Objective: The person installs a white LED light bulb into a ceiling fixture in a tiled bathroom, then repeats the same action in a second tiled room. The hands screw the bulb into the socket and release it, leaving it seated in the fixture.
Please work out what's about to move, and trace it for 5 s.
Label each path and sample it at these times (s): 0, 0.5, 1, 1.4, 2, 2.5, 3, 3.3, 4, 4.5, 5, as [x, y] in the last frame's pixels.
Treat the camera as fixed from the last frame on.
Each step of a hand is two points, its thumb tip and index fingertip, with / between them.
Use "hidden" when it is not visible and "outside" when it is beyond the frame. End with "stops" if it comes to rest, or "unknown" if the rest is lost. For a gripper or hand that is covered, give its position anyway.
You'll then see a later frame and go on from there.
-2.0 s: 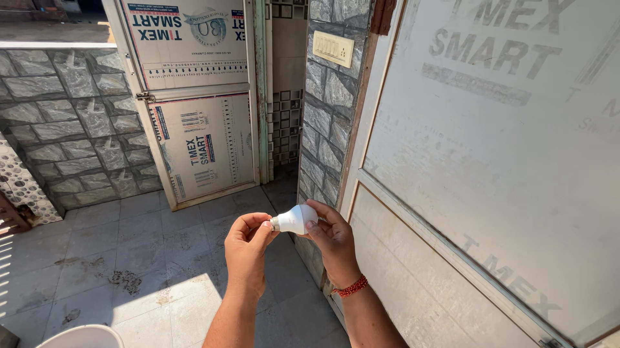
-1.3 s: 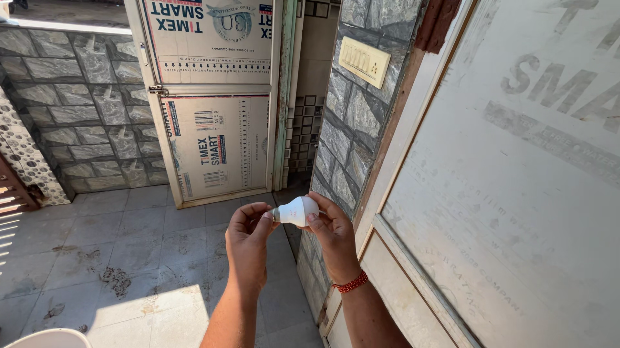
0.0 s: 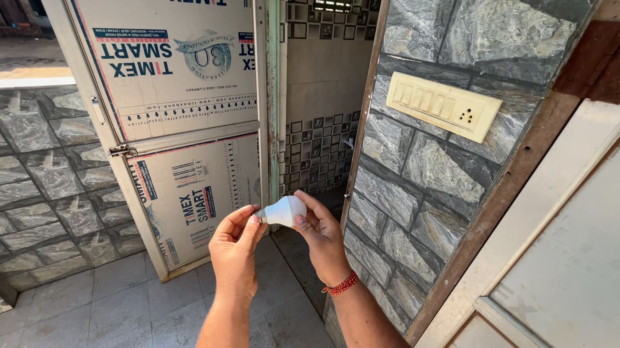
white LED light bulb: [284, 212] [292, 152] [282, 139] [265, 129] [282, 118] [313, 97] [325, 96] [332, 88] [348, 85] [373, 81] [377, 82]
left hand: [254, 217]/[252, 206] [269, 159]/[266, 148] [261, 141]/[263, 133] [246, 129]/[249, 125] [266, 121]/[268, 117] [299, 101]/[300, 97] [311, 98]/[313, 95] [320, 88]/[322, 86] [338, 85]/[341, 83] [363, 80]/[365, 79] [367, 82]/[369, 81]
right hand: [296, 217]/[296, 194] [303, 156]/[303, 137] [291, 143]/[296, 127] [270, 131]/[278, 118] [283, 119]/[290, 107] [316, 98]/[321, 87] [327, 96]/[332, 87] [334, 90]/[340, 81] [351, 86]/[357, 80] [376, 82]/[381, 77] [380, 81]/[384, 77]

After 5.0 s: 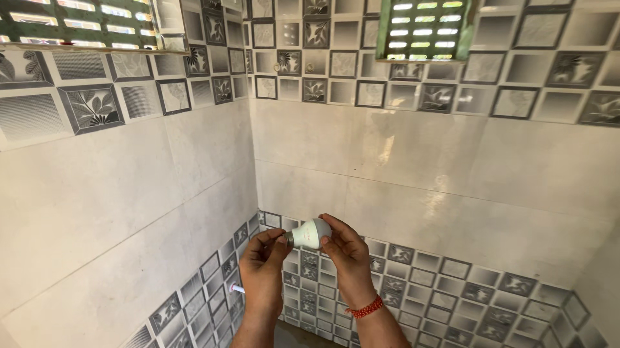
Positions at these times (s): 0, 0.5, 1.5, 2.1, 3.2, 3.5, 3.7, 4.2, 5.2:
white LED light bulb: [310, 234] [252, 192] [129, 200] [100, 283] outside hidden hidden hidden hidden
left hand: [281, 239]/[281, 231] [226, 200]/[228, 195] [102, 217]/[92, 215] [79, 331]/[51, 332] unknown
right hand: [323, 237]/[323, 216] [259, 193]/[262, 177] [147, 196]/[128, 183] [126, 282]/[82, 259] outside unknown

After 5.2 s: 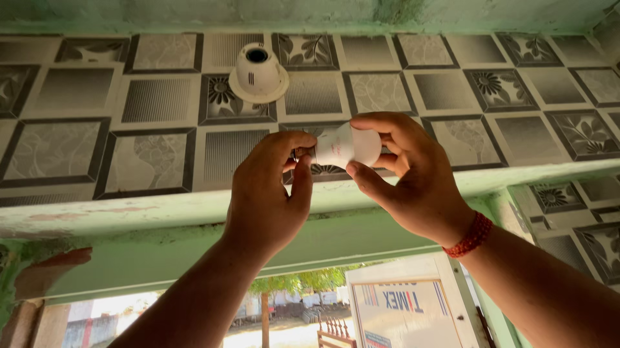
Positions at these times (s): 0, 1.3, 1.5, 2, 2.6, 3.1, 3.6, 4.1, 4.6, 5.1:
white LED light bulb: [345, 146] [282, 17] [283, 8] [263, 2] [262, 7] [257, 10] [260, 10] [254, 13] [250, 15] [257, 12]
left hand: [306, 160]/[312, 141] [295, 76]/[256, 39] [293, 74]/[255, 38] [283, 77]/[255, 42] [280, 72]/[249, 34] [277, 74]/[250, 40] [276, 72]/[247, 36] [277, 72]/[248, 39] [275, 70]/[252, 41] [267, 73]/[249, 37]
right hand: [353, 170]/[353, 127] [293, 36]/outside [296, 29]/outside [274, 21]/outside [274, 27]/outside [260, 29]/outside [266, 27]/outside [257, 28]/outside [254, 29]/outside [261, 26]/outside

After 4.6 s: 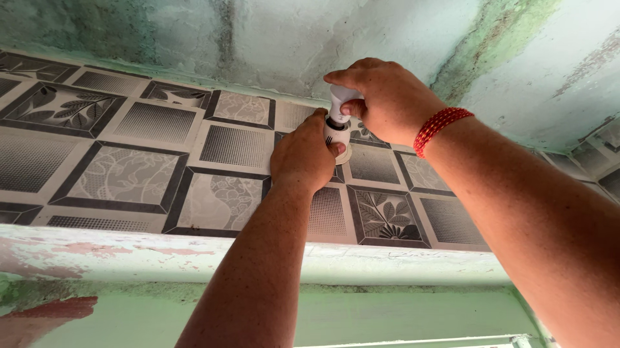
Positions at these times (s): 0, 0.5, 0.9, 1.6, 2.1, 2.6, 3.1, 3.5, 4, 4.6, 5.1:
left hand: [342, 144]/[322, 118] [333, 146]/[320, 114] [333, 144]/[319, 112] [334, 144]/[319, 113] [338, 143]/[321, 113] [337, 146]/[323, 115] [355, 160]/[328, 116] [356, 165]/[326, 116] [344, 170]/[313, 118] [340, 127]/[305, 58] [363, 143]/[340, 60]
right hand: [343, 109]/[326, 76] [346, 108]/[331, 80] [339, 107]/[328, 79] [334, 101]/[332, 74] [336, 102]/[339, 77] [335, 101]/[335, 74] [348, 105]/[343, 73] [342, 108]/[338, 75] [354, 105]/[357, 61] [387, 106]/[394, 61] [403, 129]/[414, 76]

